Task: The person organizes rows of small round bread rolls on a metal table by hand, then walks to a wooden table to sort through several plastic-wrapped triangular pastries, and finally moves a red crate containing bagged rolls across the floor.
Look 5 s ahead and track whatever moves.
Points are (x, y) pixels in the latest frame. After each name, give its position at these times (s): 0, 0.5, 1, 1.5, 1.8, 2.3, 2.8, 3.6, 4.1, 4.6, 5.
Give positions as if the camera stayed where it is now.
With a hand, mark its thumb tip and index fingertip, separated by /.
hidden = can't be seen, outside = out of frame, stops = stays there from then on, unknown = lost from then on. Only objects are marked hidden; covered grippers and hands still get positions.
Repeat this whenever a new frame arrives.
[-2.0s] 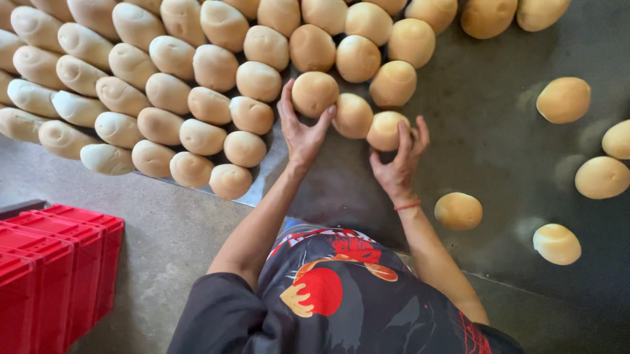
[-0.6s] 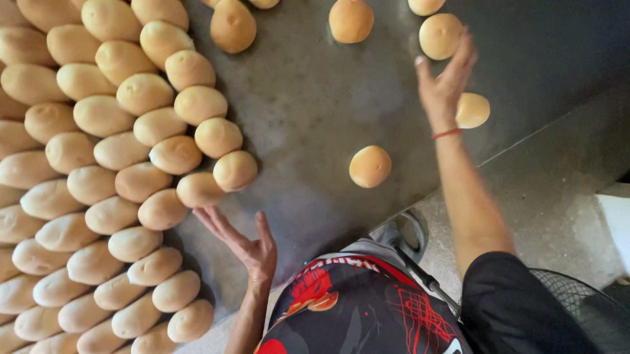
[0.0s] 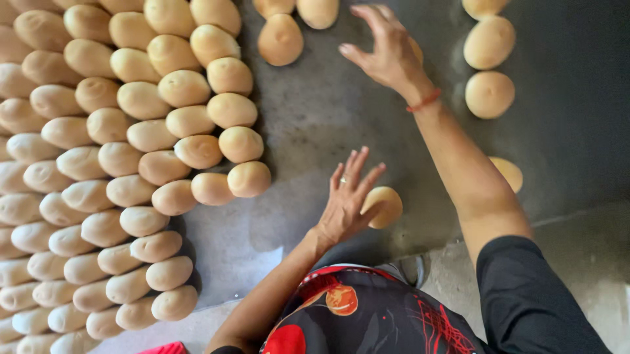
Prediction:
small bread roll: (274, 5) (285, 34) (289, 128) (312, 147) (310, 160) (308, 163) (311, 169) (183, 227) (187, 223) stops
small bread roll: (281, 40) (289, 76) (331, 139) (341, 146) (363, 127) (337, 144) (338, 155) (212, 223) (221, 218) stops
small bread roll: (318, 10) (318, 10) (335, 32) (355, 57) (355, 57) (355, 55) (363, 134) (248, 211) (257, 209) stops
small bread roll: (382, 207) (382, 207) (382, 207) (382, 207) (382, 207) (382, 207) (382, 207) (382, 207) (382, 207) (344, 203) (348, 202)
small bread roll: (505, 176) (505, 176) (505, 176) (505, 176) (505, 176) (505, 176) (505, 176) (505, 176) (505, 176) (505, 176) (440, 190)
left hand: (378, 205)/(376, 165) (317, 173)/(290, 151) (323, 152)/(278, 123) (322, 160)/(308, 124) (326, 177)/(302, 137) (329, 184)/(289, 146) (325, 189)/(289, 151) (221, 251)/(161, 236) (231, 252)/(182, 234) (337, 257)/(342, 219) (348, 235)/(343, 194)
right hand: (348, 49)/(357, 13) (284, 51)/(280, 12) unknown

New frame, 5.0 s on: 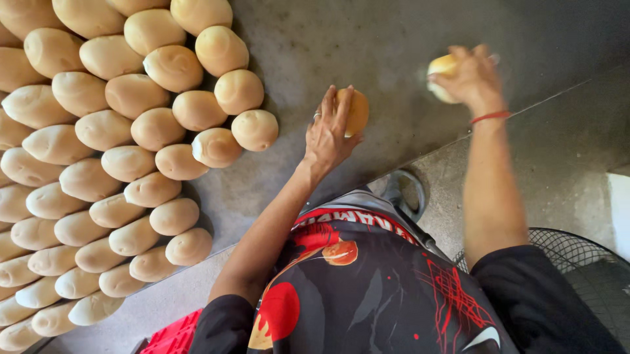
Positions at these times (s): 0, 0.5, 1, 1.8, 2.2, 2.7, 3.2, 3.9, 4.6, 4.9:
small bread roll: (350, 111) (336, 118) (340, 121) (236, 197) (230, 198) (208, 205) (199, 187) stops
small bread roll: (448, 78) (374, 107) (374, 107) (252, 198) (249, 196) (230, 203) (230, 183) (231, 176) stops
small bread roll: outside outside (415, 26) (293, 166) (293, 168) (273, 174) (269, 159) stops
left hand: (359, 140)/(349, 89) (343, 149)/(318, 103) (352, 150)/(325, 94) (253, 217)/(212, 201) (249, 227)/(204, 194) (222, 223)/(184, 212) (247, 200)/(207, 186) (246, 185)/(197, 174) outside outside
right hand: (432, 85)/(454, 52) (377, 67)/(391, 23) (416, 56)/(413, 9) (295, 187)/(282, 160) (285, 186)/(286, 149) (274, 200)/(257, 176) (256, 182)/(270, 150) (365, 27)/outside outside outside

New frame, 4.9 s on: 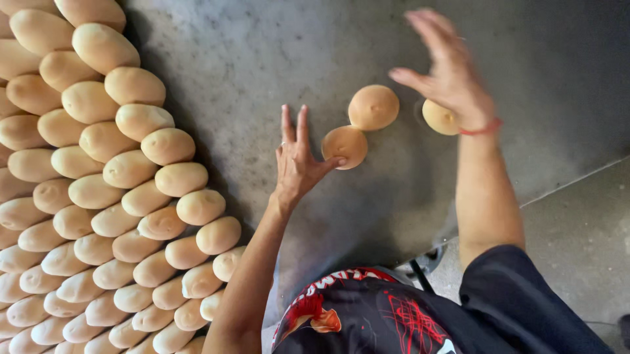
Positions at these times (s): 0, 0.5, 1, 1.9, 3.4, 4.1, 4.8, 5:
small bread roll: (441, 116) (398, 74) (376, 198) (371, 253) outside (252, 341) (245, 349) (244, 346)
small bread roll: (373, 107) (373, 107) (348, 211) (334, 254) (234, 337) (229, 343) (229, 339) (227, 337)
small bread roll: (345, 148) (353, 153) (313, 235) (306, 299) outside outside (195, 353) (194, 352)
left hand: (343, 161)/(298, 106) (364, 167)/(348, 126) (326, 253)/(300, 220) (316, 316)/(299, 293) outside outside outside/(211, 344) (236, 353)/(209, 342)
right hand: (395, 77)/(415, 21) (388, 68)/(399, 39) (360, 222)/(367, 183) (326, 267)/(338, 241) (253, 340)/(247, 336) (260, 332)/(257, 330) (250, 340)/(241, 330) (249, 337)/(234, 325)

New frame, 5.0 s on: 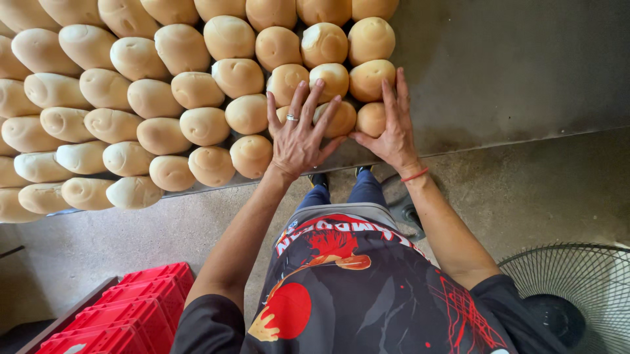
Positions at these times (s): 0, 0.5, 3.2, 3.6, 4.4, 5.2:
small bread roll: (373, 119) (377, 119) hidden hidden (395, 134) (395, 134)
small bread roll: hidden hidden outside outside (363, 33) (298, 173)
small bread roll: hidden hidden outside outside (514, 48) (343, 166)
left hand: (341, 139)/(337, 97) (337, 143)/(329, 100) outside (498, 26)/outside (371, 77)/outside (314, 184)/(288, 165)
right hand: (350, 137)/(384, 79) (359, 135)/(399, 90) unknown

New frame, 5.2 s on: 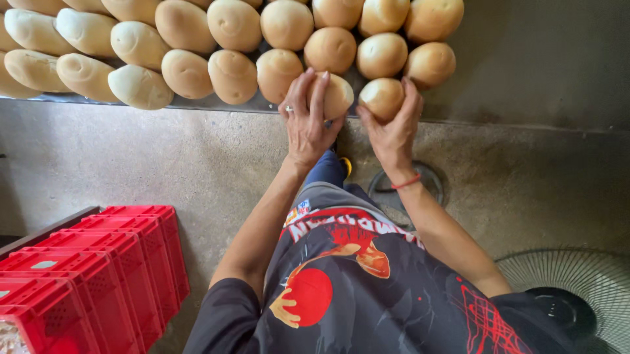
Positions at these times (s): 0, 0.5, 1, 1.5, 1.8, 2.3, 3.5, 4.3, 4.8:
small bread roll: (330, 95) (327, 100) (325, 102) (337, 80) (335, 85) (334, 90) (323, 89) stops
small bread roll: (381, 98) (370, 101) (371, 102) (377, 83) (376, 90) (377, 90) stops
left hand: (342, 116)/(324, 77) (344, 116)/(329, 78) (338, 121)/(329, 89) (343, 100)/(344, 64) (341, 106)/(345, 70) (338, 114)/(336, 69) (375, 123)/(394, 91) (365, 113)/(389, 89) (373, 116)/(396, 91)
right hand: (358, 110)/(402, 80) (350, 107)/(401, 82) (353, 113)/(399, 86) (359, 94)/(409, 65) (360, 99)/(410, 68) (362, 101)/(410, 70) unknown

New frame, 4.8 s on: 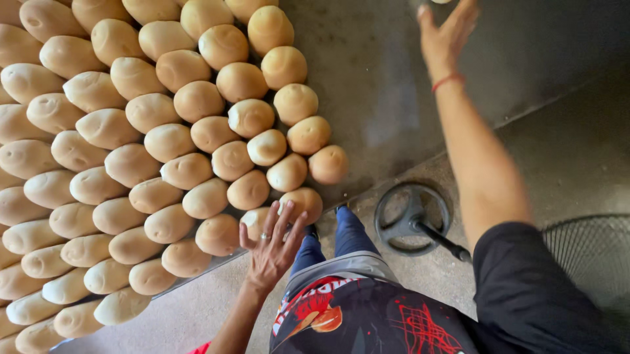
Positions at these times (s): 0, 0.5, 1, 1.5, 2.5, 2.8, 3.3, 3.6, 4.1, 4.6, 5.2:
small bread roll: (440, 2) (416, 74) (336, 203) (336, 197) (345, 194) (345, 194) (345, 194) (345, 194) (345, 194) hidden hidden
black pedestal fan: (591, 275) (591, 275) (591, 275) (591, 275) (591, 275) (591, 275) (594, 290) (604, 281) (570, 282) hidden hidden
left hand: (301, 232)/(303, 212) (293, 231)/(303, 209) (284, 236)/(296, 217) (285, 238)/(291, 221) (349, 280)/(361, 275) (359, 306)/(373, 296) (361, 349)/(358, 328) outside outside outside outside
right hand: (425, 12)/outside (418, 65)/(449, 36) (322, 215)/(353, 187) (320, 219)/(348, 177) (407, 275)/(427, 267) (457, 315)/(455, 311) (503, 268)/(496, 264) (498, 273)/(492, 268) (430, 335)/(430, 329) (329, 348)/(335, 336) (178, 337)/(182, 326)

